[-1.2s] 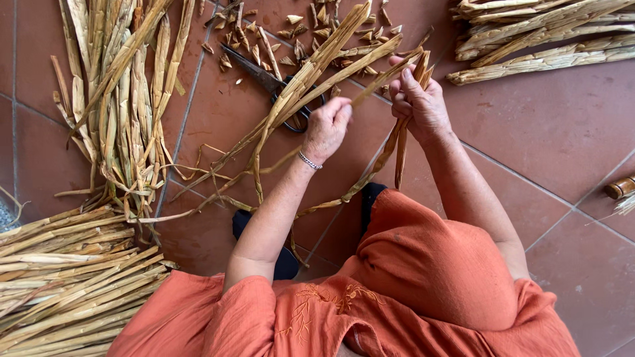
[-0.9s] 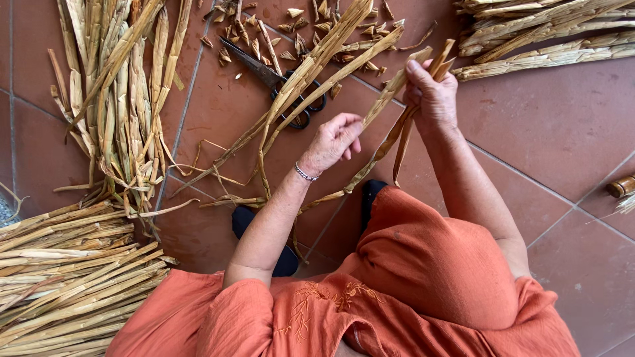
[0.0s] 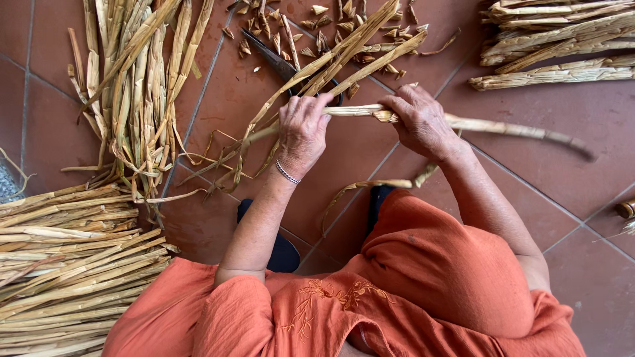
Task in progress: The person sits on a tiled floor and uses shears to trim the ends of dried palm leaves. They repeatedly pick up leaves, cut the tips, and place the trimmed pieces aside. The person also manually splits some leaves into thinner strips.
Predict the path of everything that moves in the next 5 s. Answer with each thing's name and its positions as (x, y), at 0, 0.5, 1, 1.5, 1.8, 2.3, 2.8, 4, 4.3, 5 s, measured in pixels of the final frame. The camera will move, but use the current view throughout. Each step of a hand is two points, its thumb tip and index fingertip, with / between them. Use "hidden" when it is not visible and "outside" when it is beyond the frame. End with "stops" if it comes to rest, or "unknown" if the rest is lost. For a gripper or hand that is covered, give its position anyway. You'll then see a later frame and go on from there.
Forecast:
small bunch of dried palm leaves: (409, 117) (404, 122) (404, 123) (399, 129) (400, 131) (401, 135) (396, 132) (404, 123) stops
left hand: (329, 115)/(331, 98) (336, 129)/(338, 137) (334, 128)/(334, 126) (335, 122)/(330, 114) (356, 147)/(352, 142) (371, 147)/(371, 123) (368, 131)/(365, 126) (336, 122)/(335, 111) (332, 116)/(330, 108) (344, 126)/(341, 121)
right hand: (387, 115)/(380, 101) (381, 114)/(382, 111) (376, 121)/(381, 121) (370, 130)/(371, 124) (373, 129)/(374, 123) (373, 133)/(375, 124) (367, 130)/(369, 123) (384, 118)/(380, 99) (382, 121)/(379, 113) (377, 125)/(376, 117)

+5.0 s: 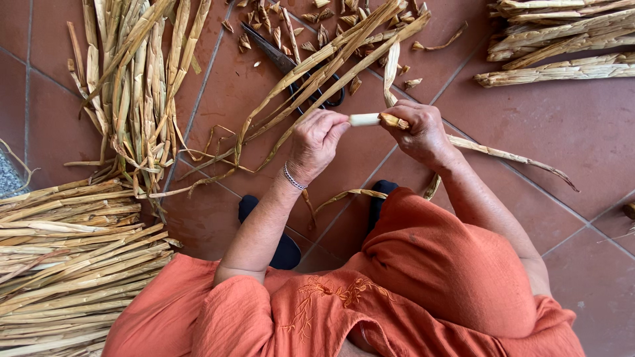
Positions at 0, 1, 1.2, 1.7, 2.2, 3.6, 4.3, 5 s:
small bunch of dried palm leaves: (409, 125) (404, 135) (405, 134) (422, 114) (425, 116) (410, 131) (405, 135) (427, 93)
left hand: (347, 123)/(344, 118) (381, 137)/(380, 118) (375, 128)/(376, 117) (345, 128)/(353, 121) (335, 123)/(334, 115) (355, 134)/(354, 134) (378, 138)/(375, 123) (366, 147)/(368, 138)
right hand: (381, 123)/(380, 115) (384, 130)/(380, 121) (380, 130)/(380, 120) (395, 113)/(397, 107) (413, 107)/(411, 82) (382, 127)/(383, 121) (379, 131)/(382, 123) (389, 76)/(402, 67)

